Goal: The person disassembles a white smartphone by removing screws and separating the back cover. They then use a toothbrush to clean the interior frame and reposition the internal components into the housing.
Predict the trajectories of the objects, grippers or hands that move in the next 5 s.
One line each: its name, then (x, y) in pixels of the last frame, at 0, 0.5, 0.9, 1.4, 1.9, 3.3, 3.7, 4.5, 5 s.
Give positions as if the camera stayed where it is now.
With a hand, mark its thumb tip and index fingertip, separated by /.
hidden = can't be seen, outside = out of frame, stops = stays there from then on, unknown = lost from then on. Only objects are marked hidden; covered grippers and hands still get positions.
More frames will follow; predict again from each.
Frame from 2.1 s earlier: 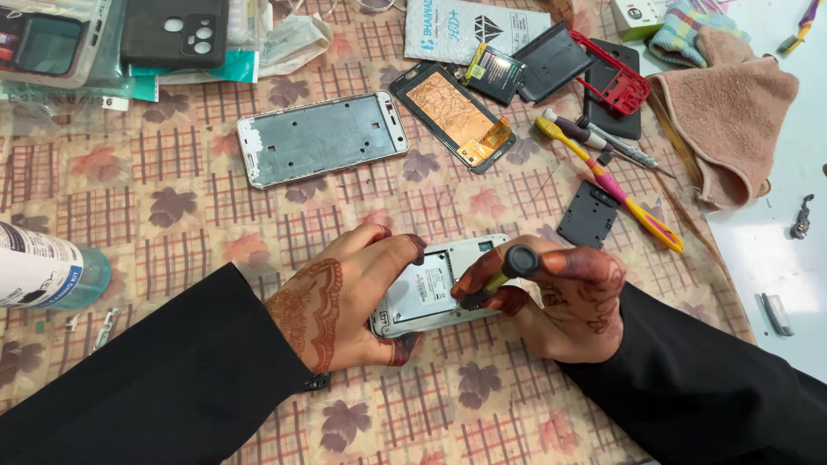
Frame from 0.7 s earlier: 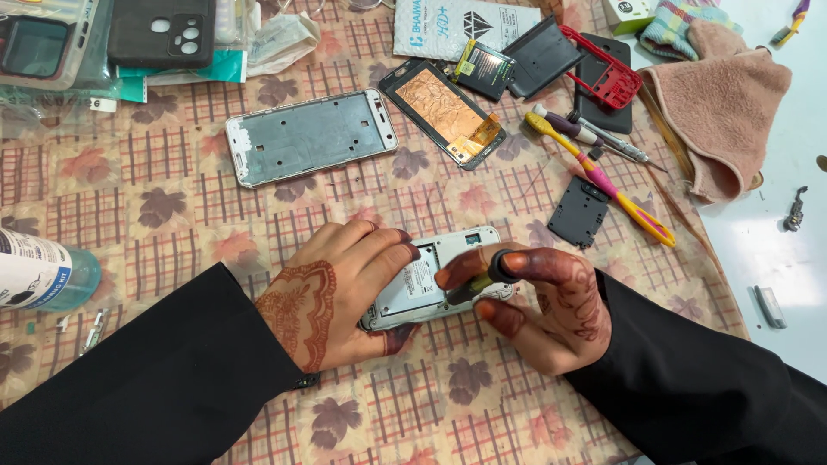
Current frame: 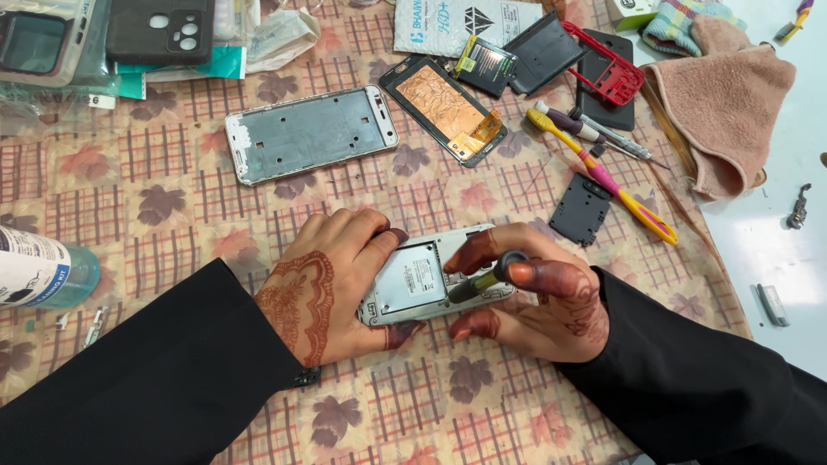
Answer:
green and black precision screwdriver: (483, 282) (483, 284) (492, 283) (527, 264) (526, 264) (484, 266) (477, 268) (510, 230) (476, 258)
white smartphone with open back: (429, 275) (430, 275) (432, 275) (432, 274) (431, 275) (427, 279) (427, 279) (435, 275) (448, 266)
left hand: (402, 338)/(392, 236) (403, 339)/(393, 238) (405, 340)/(393, 238) (402, 341)/(417, 303) (401, 349)/(425, 301) (394, 309)/(405, 267) (396, 329)/(410, 252) (389, 337)/(356, 219) (393, 324)/(381, 214)
right hand: (460, 326)/(496, 267) (472, 323)/(508, 275) (479, 304)/(520, 263) (495, 286)/(570, 242) (492, 283)/(569, 241) (467, 280)/(497, 241) (464, 286)/(488, 249) (475, 266)/(553, 202) (456, 294)/(522, 212)

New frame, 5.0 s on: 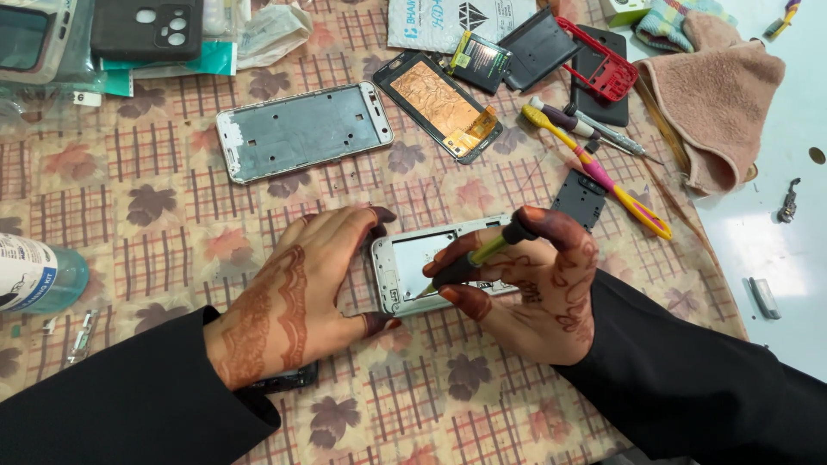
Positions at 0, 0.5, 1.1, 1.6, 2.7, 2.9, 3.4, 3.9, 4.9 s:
green and black precision screwdriver: (476, 257) (461, 266) (438, 303) (428, 306) (435, 293) (435, 303) (437, 285) (435, 289) (436, 298)
left hand: (390, 323)/(377, 213) (393, 343)/(384, 214) (391, 336)/(383, 231) (395, 335)/(387, 242) (378, 334)/(394, 262) stops
right hand: (455, 293)/(523, 210) (444, 302)/(505, 226) (432, 328)/(450, 284) (452, 313)/(443, 295) (440, 315)/(458, 281) (445, 312)/(459, 288) (436, 304)/(484, 276) (436, 310)/(467, 281) (431, 327)/(455, 280)

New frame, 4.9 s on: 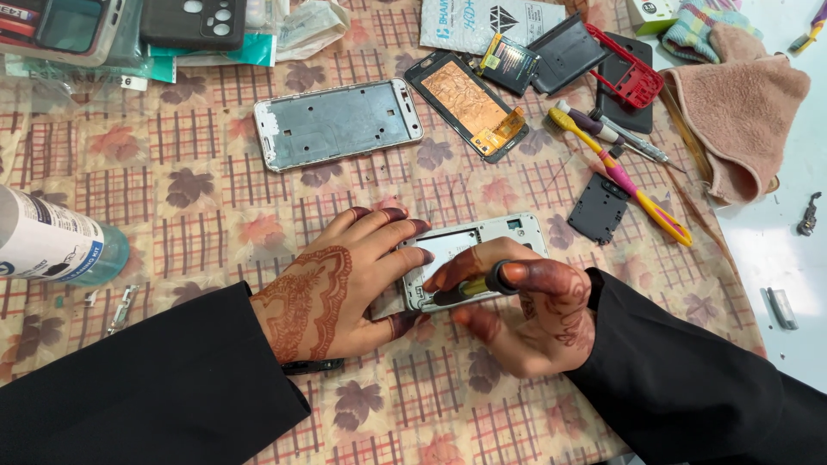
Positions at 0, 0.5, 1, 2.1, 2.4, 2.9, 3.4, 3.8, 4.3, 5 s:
green and black precision screwdriver: (469, 287) (471, 274) (478, 268) (470, 297) (470, 295) (469, 294) (469, 297) (478, 305) (479, 334) (488, 268)
left hand: (409, 323)/(420, 253) (409, 324)/(418, 254) (411, 324)/(420, 255) (406, 322)/(421, 256) (403, 325)/(416, 258) (403, 322)/(417, 259) (400, 320)/(420, 271) (393, 317)/(421, 290) (407, 326)/(419, 288) (404, 315)/(421, 283)
right hand: (458, 316)/(494, 268) (457, 316)/(507, 243) (479, 289)/(515, 231) (453, 320)/(489, 287) (479, 318)/(445, 290) (471, 315)/(496, 281) (455, 326)/(492, 299) (519, 321)/(458, 306) (506, 361)/(453, 327) (475, 295)/(512, 241)

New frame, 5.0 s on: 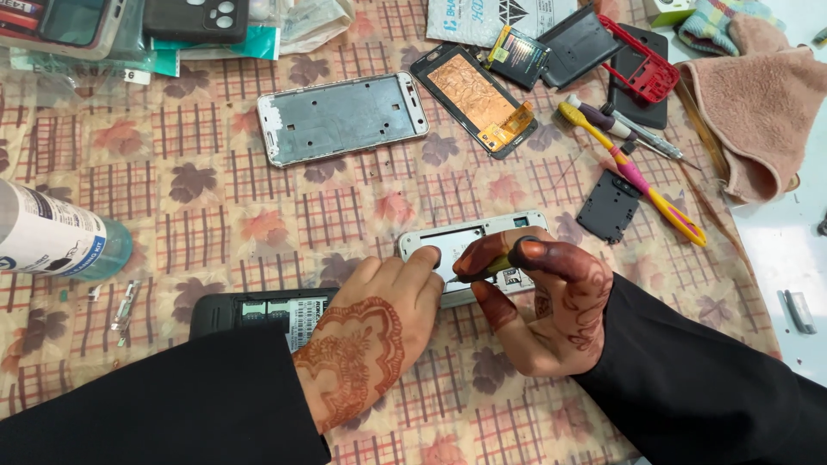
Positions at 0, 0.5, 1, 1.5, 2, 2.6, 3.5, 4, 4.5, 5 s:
green and black precision screwdriver: (495, 265) (493, 265) (492, 279) (484, 282) (482, 275) (482, 284) (477, 283) (477, 277) (479, 281) (483, 273)
black Nokia phone with open back: (269, 320) (269, 320) (269, 320) (269, 320) (269, 320) (188, 336) (157, 324) stops
left hand: (410, 312)/(427, 281) (414, 311)/(424, 283) (421, 264)/(423, 235) (411, 260)/(428, 238) (384, 221)/(422, 230) (293, 413)/(308, 340) (432, 330)/(406, 208) (388, 234)/(407, 206) (415, 307)/(415, 213) (421, 327)/(426, 254)
right hand: (481, 292)/(521, 238) (480, 296)/(526, 239) (476, 304)/(545, 259) (464, 304)/(524, 255) (471, 299)/(510, 262) (464, 309)/(519, 274) (458, 307)/(513, 271) (471, 300)/(513, 258) (482, 299)/(493, 263) (466, 296)/(528, 257)

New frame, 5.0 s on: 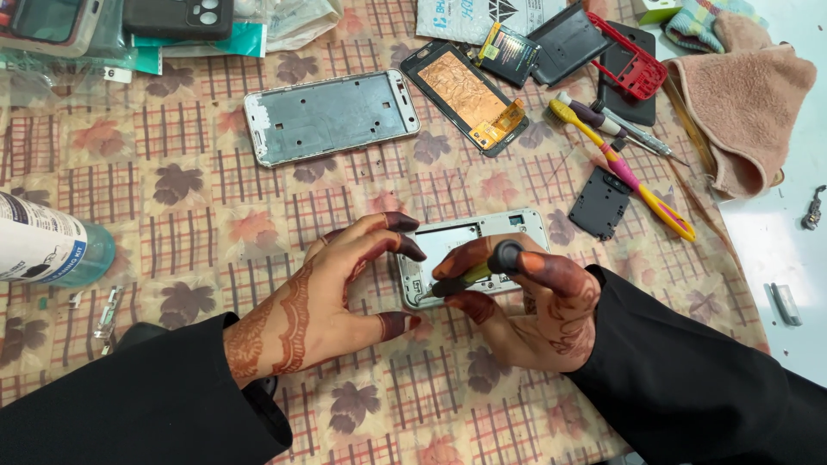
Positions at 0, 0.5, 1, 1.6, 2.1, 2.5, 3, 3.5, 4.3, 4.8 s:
green and black precision screwdriver: (474, 274) (469, 281) (471, 304) (433, 291) (402, 318) (415, 298) (427, 328) (455, 300) (439, 318) (452, 314)
white smartphone with open back: (472, 258) (470, 259) (465, 270) (458, 257) (456, 262) (449, 269) (455, 268) stops
left hand: (413, 330)/(417, 255) (401, 326)/(414, 273) (396, 333)/(422, 278) (402, 329)/(413, 262) (391, 335)/(412, 262) (368, 330)/(393, 286) (369, 329)/(397, 291) (359, 334)/(387, 290) (359, 324)/(391, 276) (366, 325)/(392, 285)
right hand: (457, 298)/(520, 258) (462, 314)/(483, 274) (487, 319)/(453, 302) (434, 325)/(449, 288) (427, 355)/(398, 351) (414, 330)/(412, 313) (434, 338)/(407, 305) (450, 335)/(485, 293) (477, 320)/(417, 320) (487, 325)/(426, 326)

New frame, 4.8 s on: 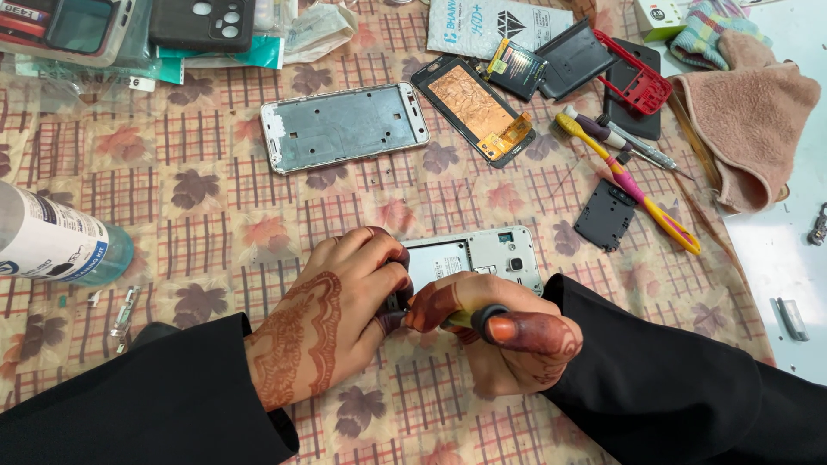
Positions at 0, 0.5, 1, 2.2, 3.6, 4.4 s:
green and black precision screwdriver: (461, 319) (469, 259) (463, 250) (552, 156) (591, 120) (555, 147)
white smartphone with open back: (465, 273) (456, 275) (456, 275) (456, 275) (479, 288) (477, 285)
left hand: (376, 328)/(402, 289) (359, 253)/(359, 233) (344, 233)/(352, 192) (325, 249)/(350, 212) (419, 349)/(402, 262) (419, 348)/(388, 255)
right hand: (496, 330)/(436, 330) (468, 281)/(491, 238) (473, 277)/(462, 220) (522, 184)/(566, 147) (562, 160)/(681, 87) (521, 179)/(613, 115)

